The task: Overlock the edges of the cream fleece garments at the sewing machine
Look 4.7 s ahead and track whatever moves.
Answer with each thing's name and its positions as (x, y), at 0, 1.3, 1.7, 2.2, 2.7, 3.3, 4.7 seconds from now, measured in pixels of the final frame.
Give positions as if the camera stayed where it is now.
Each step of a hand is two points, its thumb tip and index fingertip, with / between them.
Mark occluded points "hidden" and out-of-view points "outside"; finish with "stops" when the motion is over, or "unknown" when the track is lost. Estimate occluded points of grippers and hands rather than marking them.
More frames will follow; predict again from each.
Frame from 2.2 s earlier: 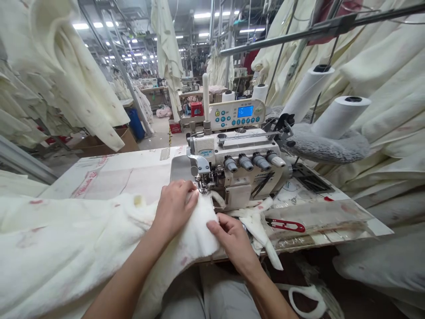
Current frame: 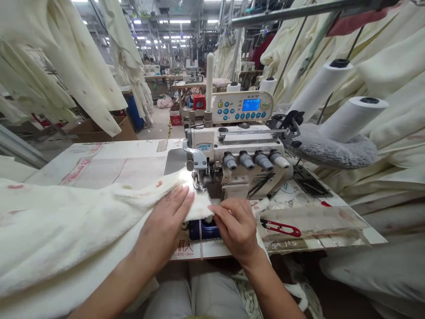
cream fleece garment with pink prints: (93, 230) (46, 243) outside outside hidden hidden outside
left hand: (173, 216)/(194, 195) (215, 255)/(209, 249) (124, 217)/(118, 208) outside/(19, 218) outside outside outside
right hand: (217, 209)/(210, 207) (216, 211)/(213, 209) (166, 260)/(166, 245) (150, 299)/(152, 268) outside outside unknown

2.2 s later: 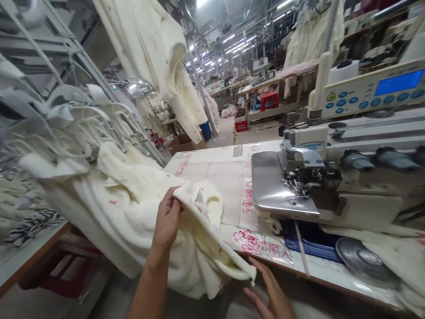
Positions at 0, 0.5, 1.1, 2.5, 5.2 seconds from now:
cream fleece garment with pink prints: (163, 217) (157, 239) (154, 220) (154, 229) (149, 233)
left hand: (184, 192)/(188, 190) (185, 201)/(194, 197) (187, 249)/(194, 227) (183, 259)/(187, 256) (89, 297)/(95, 285)
right hand: (251, 287)/(250, 259) (215, 262)/(211, 260) (211, 245)/(199, 247) (193, 262)/(184, 267) (176, 262)/(187, 237)

